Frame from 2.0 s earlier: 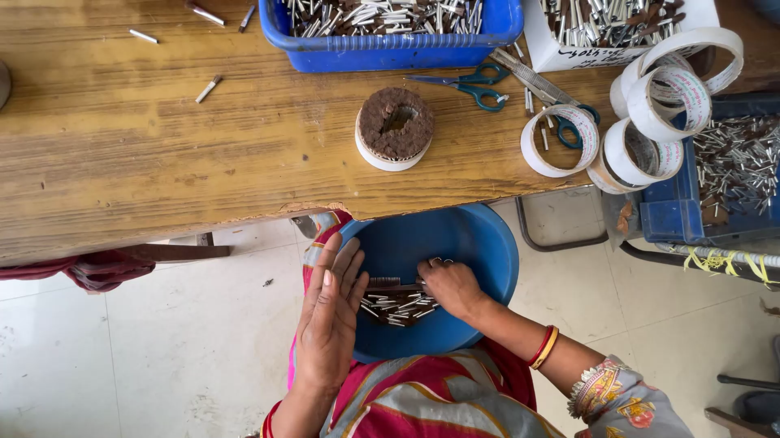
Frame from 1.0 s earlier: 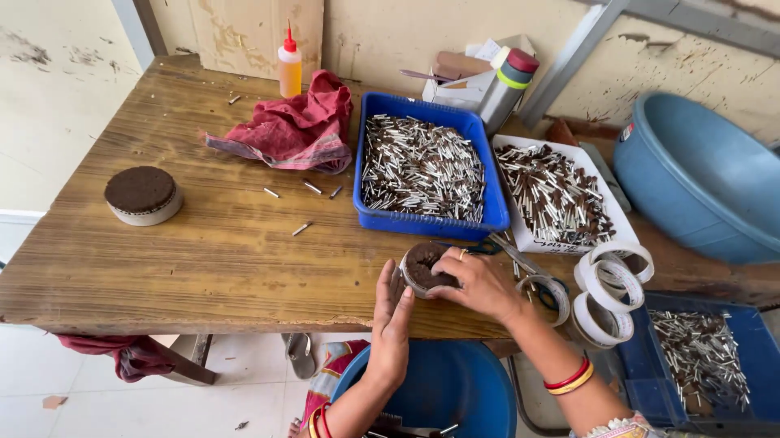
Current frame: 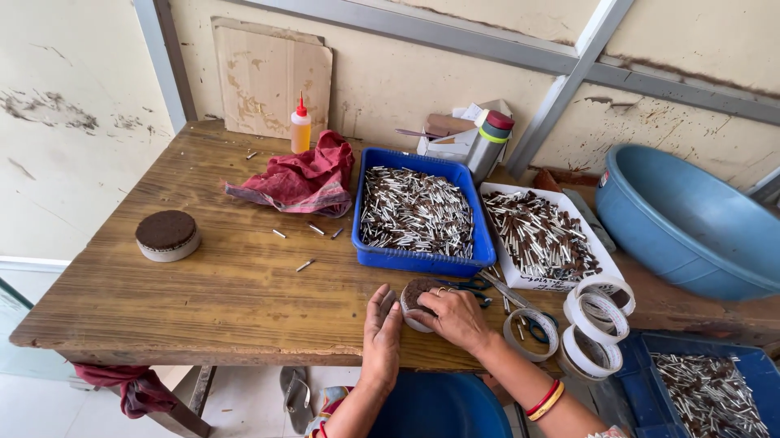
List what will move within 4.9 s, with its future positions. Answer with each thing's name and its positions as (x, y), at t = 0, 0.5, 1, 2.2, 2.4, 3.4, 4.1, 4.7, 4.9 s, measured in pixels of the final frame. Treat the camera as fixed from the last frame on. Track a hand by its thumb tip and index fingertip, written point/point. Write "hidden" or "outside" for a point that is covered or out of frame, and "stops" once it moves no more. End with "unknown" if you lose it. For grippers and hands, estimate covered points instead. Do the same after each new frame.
bunch of brown brush heads with silver ferrules: hidden (431, 303) (423, 436) (412, 435) (394, 429) outside (408, 435) stops
left hand: (394, 304)/(387, 284) (398, 306)/(388, 285) (440, 432)/(435, 395) (426, 433)/(414, 397) (406, 428)/(400, 396) outside/(420, 401) outside/(420, 401) (426, 435)/(419, 401) (425, 433)/(421, 400)
right hand: (408, 314)/(423, 305) (421, 301)/(434, 295) outside/(404, 404) (431, 419)/(422, 409) outside/(434, 437) (436, 429)/(430, 431) (435, 426)/(432, 425) stops

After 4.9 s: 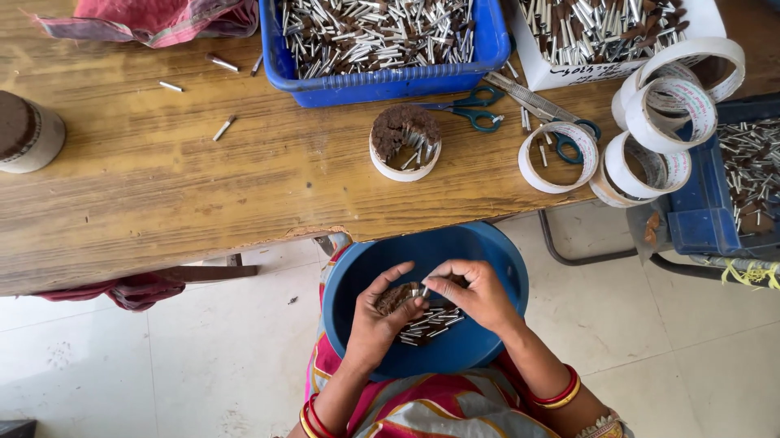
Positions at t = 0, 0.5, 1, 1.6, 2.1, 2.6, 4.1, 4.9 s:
bunch of brown brush heads with silver ferrules: (399, 299) (395, 303) (394, 301) (394, 303) (397, 305) (381, 295) (383, 293) (395, 302)
left hand: (417, 301)/(412, 265) (417, 302)/(410, 266) (413, 303)/(403, 258) (410, 298)/(407, 266) (417, 308)/(408, 263) (395, 295)/(396, 271) (396, 298)/(392, 268) (415, 306)/(401, 260)
right hand: (430, 284)/(428, 282) (441, 261)/(439, 263) (450, 266)/(451, 283) (453, 255)/(448, 266) (440, 264)/(438, 274) (437, 323)/(444, 316) (440, 324)/(442, 318) (428, 295)/(415, 286)

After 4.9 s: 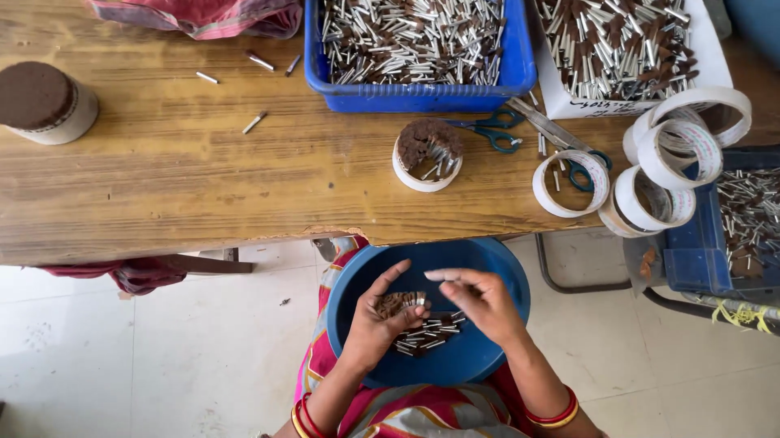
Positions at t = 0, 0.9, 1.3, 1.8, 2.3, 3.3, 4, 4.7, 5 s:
left hand: (419, 310)/(407, 264) (426, 310)/(416, 259) (429, 313)/(420, 262) (427, 309)/(418, 265) (415, 299)/(416, 272) (435, 308)/(422, 258) (435, 312)/(427, 263) (427, 307)/(417, 263) (425, 307)/(416, 261)
right hand: (433, 299)/(420, 290) (447, 275)/(441, 283) (436, 283)/(431, 289) (435, 290)/(424, 290) (456, 173)/(463, 168) (436, 291)/(431, 294) (444, 276)/(434, 284) (450, 272)/(447, 280) (458, 260)/(457, 280)

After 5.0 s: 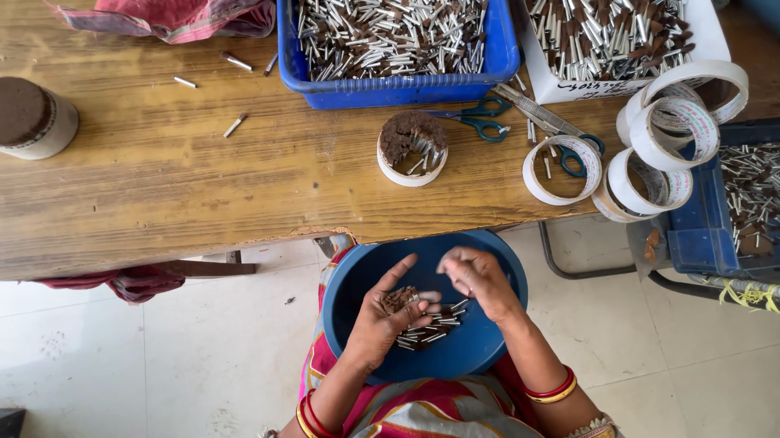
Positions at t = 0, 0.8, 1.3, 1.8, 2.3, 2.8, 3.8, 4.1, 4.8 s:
left hand: (421, 304)/(412, 258) (421, 301)/(411, 259) (421, 303)/(412, 262) (418, 297)/(410, 257) (424, 305)/(411, 252) (428, 311)/(417, 256) (425, 307)/(412, 257) (425, 308)/(413, 258) (401, 294)/(403, 276)
right hand: (455, 255)/(454, 276) (422, 296)/(420, 294) (436, 272)/(432, 278) (421, 285)/(421, 287) (427, 289)/(421, 288) (419, 294)/(413, 296) (433, 284)/(430, 283) (428, 281)/(423, 283) (462, 131)/(456, 102)

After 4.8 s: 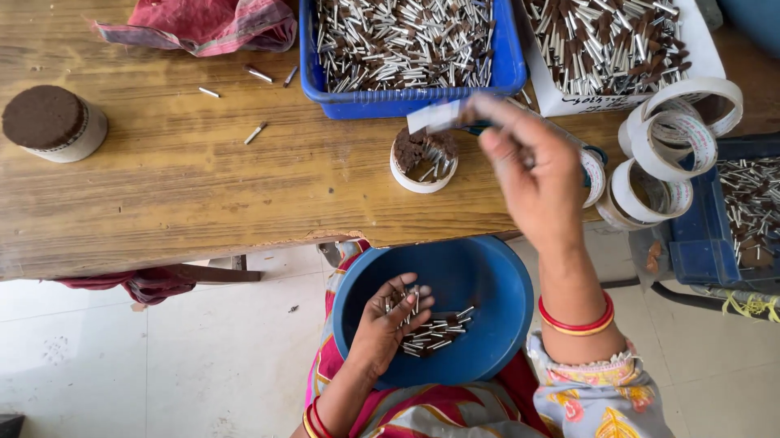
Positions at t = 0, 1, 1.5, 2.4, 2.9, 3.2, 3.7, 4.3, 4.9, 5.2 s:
bunch of brown brush heads with silver ferrules: (401, 302) (417, 309) (401, 304) (407, 307) (426, 305) (427, 304) (424, 305) (424, 313) (421, 303) (424, 300)
left hand: (411, 295)/(414, 278) (436, 311)/(425, 263) (399, 276)/(401, 260) (404, 287)/(408, 277) (443, 307)/(432, 265) (442, 308)/(429, 259) (441, 310)/(429, 259) (447, 317)/(432, 264) (437, 308)/(422, 260) (439, 303)/(424, 256)
right hand: (485, 134)/(479, 106) (431, 298)/(427, 298) (405, 309)/(402, 300) (415, 312)/(404, 290) (459, 290)/(440, 296) (479, 270)/(474, 283) (459, 272)/(454, 281) (438, 287)/(431, 292) (441, 292)/(434, 293) (447, 285)/(442, 286)

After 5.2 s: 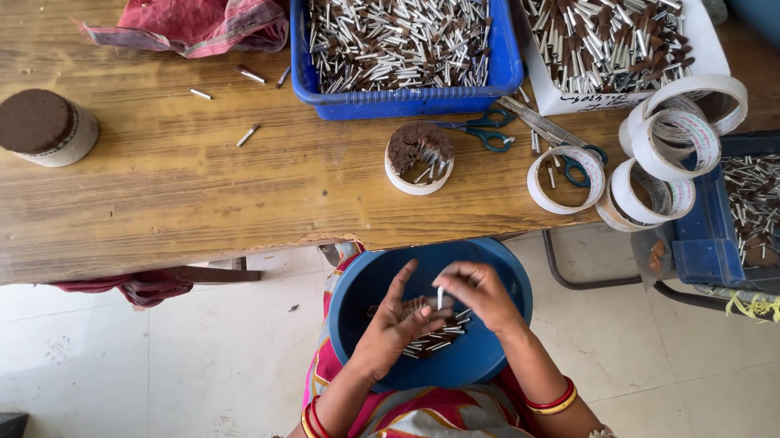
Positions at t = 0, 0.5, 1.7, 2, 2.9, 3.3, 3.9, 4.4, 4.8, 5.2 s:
bunch of brown brush heads with silver ferrules: hidden hidden (399, 158) (409, 152) (408, 301) (416, 302) (416, 300) (421, 321) (420, 308) (417, 303)
left hand: (429, 311)/(414, 263) (354, 295)/(382, 260) (374, 189)/(373, 157) (379, 189)/(368, 157) (440, 316)/(402, 249) (441, 321)/(401, 255) (431, 316)/(397, 253) (434, 303)/(431, 283) (435, 316)/(424, 263) (438, 310)/(415, 256)
right hand: (437, 291)/(434, 293) (416, 265)/(416, 279) (394, 166)/(414, 154) (401, 160)/(417, 154) (467, 341)/(433, 348) (457, 354)/(455, 367) (443, 349)/(439, 357) (411, 357)/(391, 287) (420, 329)/(415, 287) (439, 297)/(441, 298)

